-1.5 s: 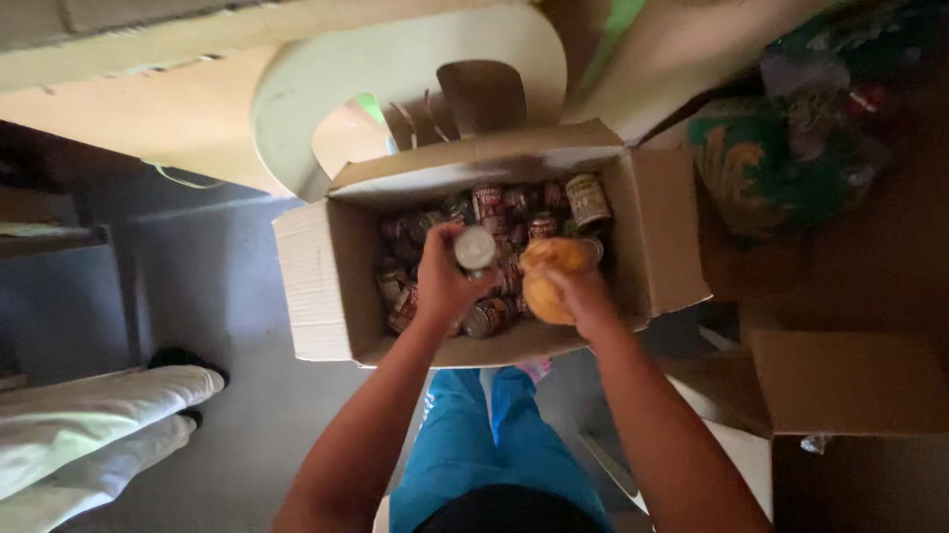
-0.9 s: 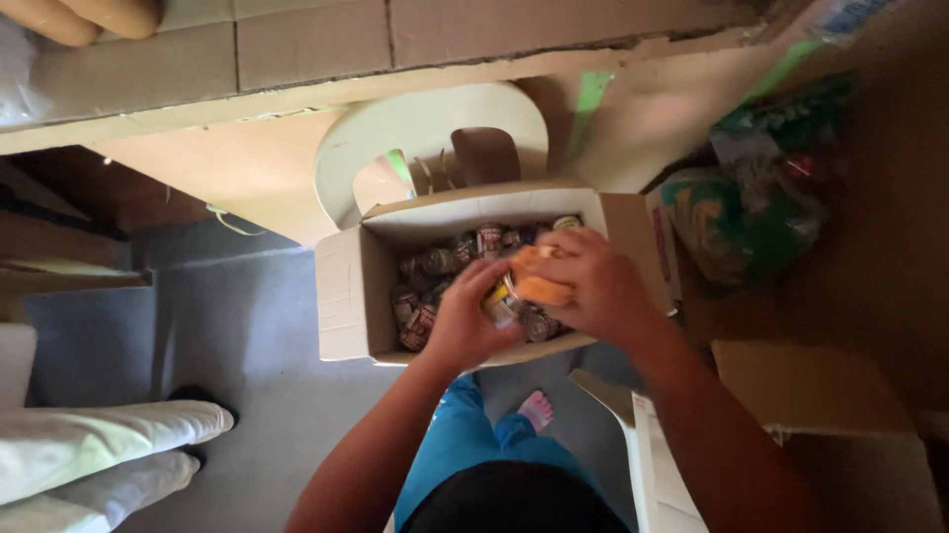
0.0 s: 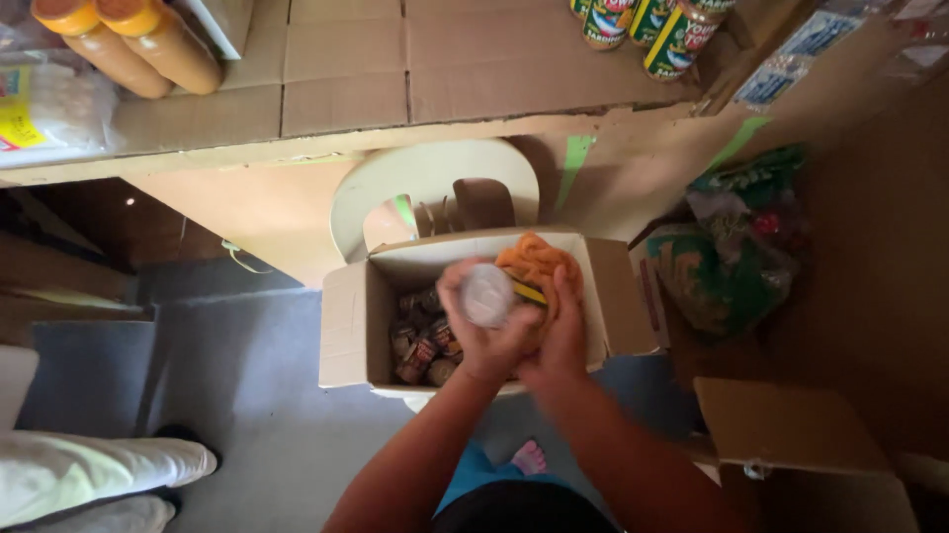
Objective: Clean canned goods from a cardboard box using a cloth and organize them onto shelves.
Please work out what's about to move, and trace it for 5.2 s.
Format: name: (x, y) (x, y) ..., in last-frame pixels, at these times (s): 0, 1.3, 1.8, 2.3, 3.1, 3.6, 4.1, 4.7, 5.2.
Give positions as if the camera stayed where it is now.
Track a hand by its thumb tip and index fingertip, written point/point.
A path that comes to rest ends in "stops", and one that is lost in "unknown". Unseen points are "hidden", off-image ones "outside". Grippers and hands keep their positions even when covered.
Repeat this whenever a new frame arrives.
orange cloth: (537, 262) (426, 191) (432, 166) (487, 272) (539, 355) (491, 353) (507, 364) (504, 373) (506, 374)
green Young's Town can: (494, 295) (391, 93) (436, 57) (436, 79) stops
left hand: (533, 309)/(471, 270) (422, 108)/(365, 55) (457, 68)/(409, 24) (452, 249)/(450, 254) (464, 333)/(462, 327) (462, 327)/(458, 321) (461, 328)/(454, 323) (463, 338)/(461, 330) (463, 347)/(465, 332)
right hand: (565, 268)/(527, 254) (421, 208)/(429, 119) (428, 174)/(454, 83) (483, 275)/(476, 245) (485, 362)/(489, 348) (487, 357)/(483, 331) (490, 366)/(485, 338) (490, 374)/(489, 344) (492, 374)/(494, 350)

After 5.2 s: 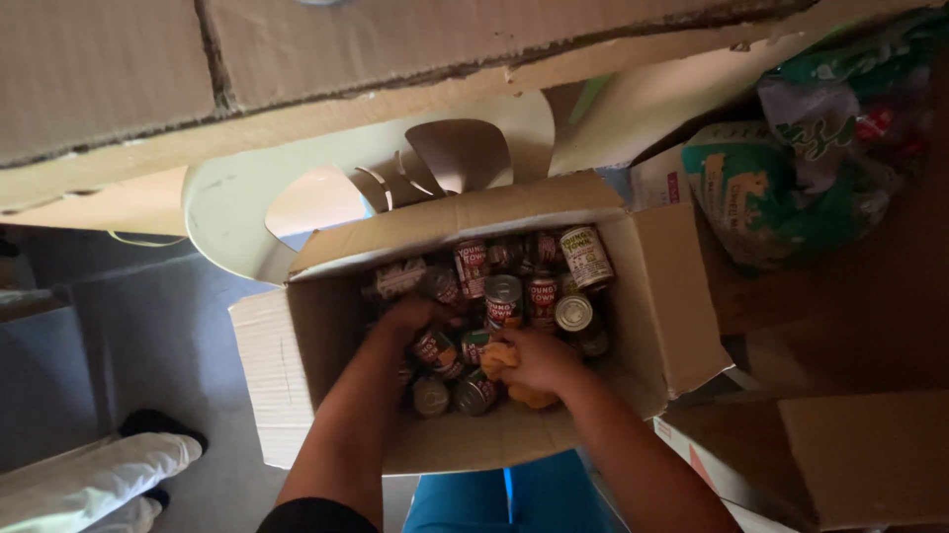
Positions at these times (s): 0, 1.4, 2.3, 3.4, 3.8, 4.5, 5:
orange cloth: (513, 373) (517, 369) (522, 360) (597, 384) (586, 462) (556, 478) (542, 417)
red sardine can with gold lid: hidden hidden hidden (520, 496) (522, 498) outside outside
left hand: (452, 319)/(451, 296) (457, 318)/(463, 309) (467, 336)/(468, 307) (477, 431)/(542, 448) (501, 442)/(522, 413) (434, 500)/(489, 450) outside
right hand: (497, 378)/(494, 339) (503, 376)/(499, 328) (509, 357)/(508, 318) (573, 395)/(582, 359) (564, 479)/(560, 434) (564, 483)/(531, 436) (546, 419)/(503, 388)

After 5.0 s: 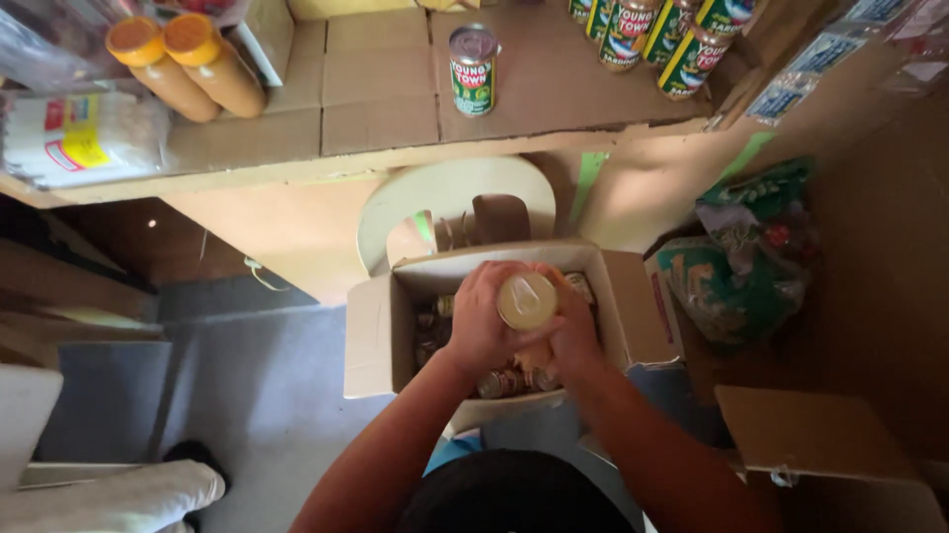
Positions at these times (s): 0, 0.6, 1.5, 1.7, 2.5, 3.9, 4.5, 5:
orange cloth: (549, 277) (487, 308) (487, 308) (487, 308) (582, 324) (598, 236) (537, 313) (519, 289)
red sardine can with gold lid: (526, 303) (452, 184) (419, 61) stops
red sardine can with silver lid: hidden hidden hidden hidden hidden (563, 311) (525, 274) (509, 232)
left hand: (560, 321)/(527, 266) (462, 183)/(442, 163) (433, 185)/(404, 169) (511, 310)/(509, 292) (559, 363)/(571, 365) (569, 342)/(564, 279) (553, 324)/(532, 266) (489, 235)/(520, 226)
right hand: (551, 270)/(530, 265) (444, 231)/(461, 163) (485, 205)/(485, 193) (515, 301)/(515, 290) (561, 366)/(560, 315) (570, 255)/(570, 234) (535, 328)/(529, 281) (502, 303)/(518, 248)

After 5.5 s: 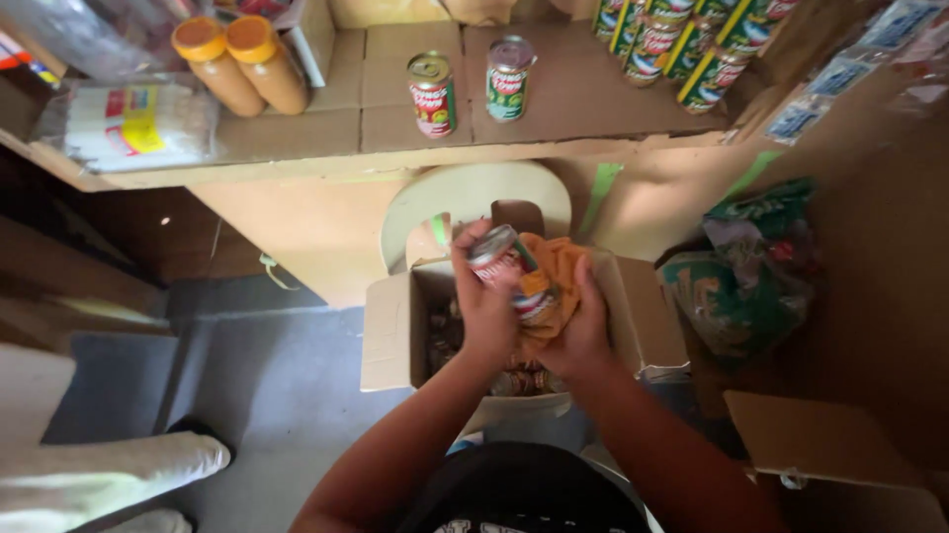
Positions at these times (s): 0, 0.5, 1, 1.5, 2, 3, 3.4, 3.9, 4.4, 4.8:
orange cloth: (552, 284) (586, 284) (545, 274) (520, 320) stops
red sardine can with gold lid: (432, 95) (432, 95) (432, 95) (432, 95) (407, 93) (419, 104) (424, 101) (444, 128) (559, 114) (586, 58)
red sardine can with silver lid: (512, 272) (533, 279) (521, 304) (453, 223) (435, 53) (404, 22) (409, 24) (440, 50) (578, 36) outside
left hand: (484, 259)/(486, 232) (563, 301)/(516, 234) (543, 325)/(522, 270) (478, 241)/(452, 196) (425, 116)/(371, 56) (418, 108)/(402, 63) (430, 113)/(399, 60) (448, 138)/(428, 96) (573, 125)/(544, 65) (596, 67)/(584, 24)
right hand: (585, 255)/(533, 244) (586, 257)/(575, 249) (521, 275)/(544, 253) (457, 282)/(460, 220) (412, 103)/(433, 34) (400, 63)/outside (402, 70)/(408, 18) (435, 104)/(452, 45) (564, 101)/(581, 45) (594, 44)/outside

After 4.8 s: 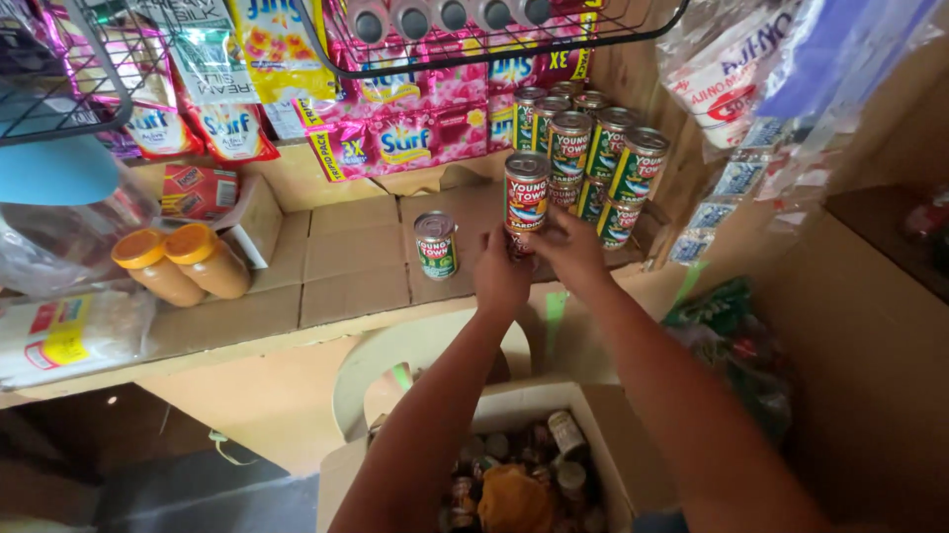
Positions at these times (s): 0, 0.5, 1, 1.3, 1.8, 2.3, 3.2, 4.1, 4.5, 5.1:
orange cloth: (515, 497) (515, 497) (515, 497) (515, 497) (515, 497) (515, 497) (552, 507) (546, 500) outside (505, 502)
red sardine can with gold lid: (522, 243) (510, 194) (505, 184) (508, 179) (512, 176) hidden hidden hidden hidden hidden
red sardine can with silver lid: (526, 192) (508, 148) (502, 142) (505, 136) (509, 129) hidden hidden hidden hidden hidden
red sardine can with silver lid: hidden hidden hidden hidden hidden hidden hidden (532, 493) (498, 529) (484, 509)
left hand: (531, 254)/(513, 223) (519, 207)/(487, 176) (513, 197)/(486, 170) (512, 193)/(489, 165) (515, 203)/(499, 186) (523, 401)/(524, 380) (537, 507)/(539, 489) outside/(541, 516) outside/(502, 508) (501, 532)/(484, 481)
right hand: (524, 239)/(530, 203) (527, 216)/(528, 200) (526, 221)/(520, 195) (525, 221)/(520, 194) (532, 220)/(523, 198) (535, 382)/(529, 378) (560, 500)/(555, 475) (548, 515)/(553, 481) outside (493, 508)/(493, 493)

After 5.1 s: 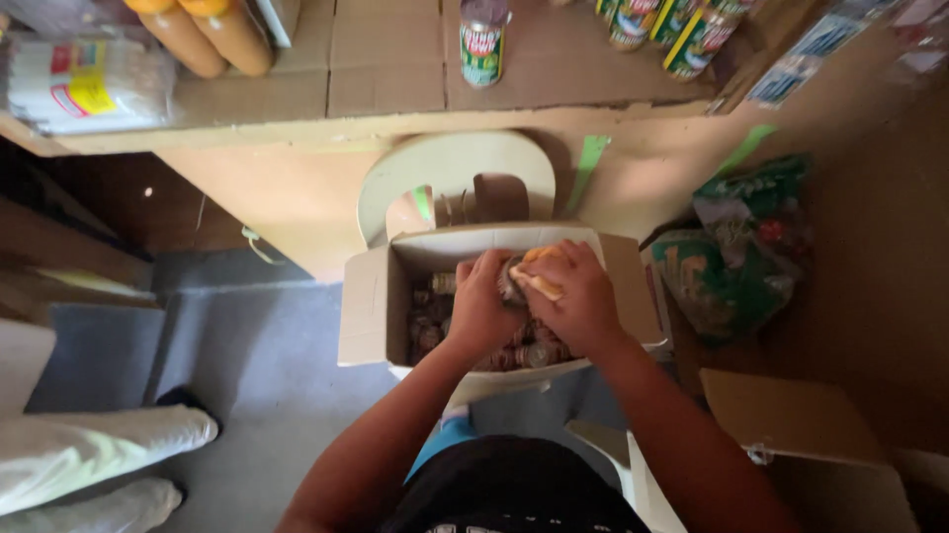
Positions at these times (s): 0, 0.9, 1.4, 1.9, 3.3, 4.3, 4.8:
orange cloth: (540, 272) (545, 245) (494, 230) (528, 223) (440, 173) (468, 223) (530, 333)
red sardine can with silver lid: (513, 281) (511, 267) (484, 237) (488, 231) (393, 113) (377, 67) (377, 67)
left hand: (525, 302)/(516, 258) (520, 293)/(518, 238) (464, 207)/(492, 212) (517, 248)/(471, 183) (386, 82)/(365, 50) (465, 235)/(462, 224) (474, 312)/(460, 304)
right hand: (526, 277)/(528, 265) (537, 266)/(528, 249) (471, 275)/(476, 238) (550, 234)/(522, 212) (441, 202)/(452, 150) (465, 223)/(468, 194) (522, 324)/(521, 314)

